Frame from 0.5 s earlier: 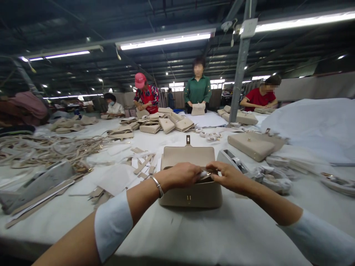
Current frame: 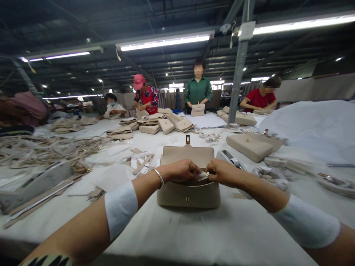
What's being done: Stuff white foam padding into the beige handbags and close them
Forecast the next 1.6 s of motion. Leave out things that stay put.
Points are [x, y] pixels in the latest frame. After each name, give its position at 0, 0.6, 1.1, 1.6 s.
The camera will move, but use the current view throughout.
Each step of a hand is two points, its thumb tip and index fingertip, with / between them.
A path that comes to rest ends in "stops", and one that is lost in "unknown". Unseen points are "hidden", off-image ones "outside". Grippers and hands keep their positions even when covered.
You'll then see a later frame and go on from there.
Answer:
left hand: [196, 178]/[201, 179] [204, 175]/[207, 177] [196, 176]/[196, 169] [193, 177]/[194, 177]

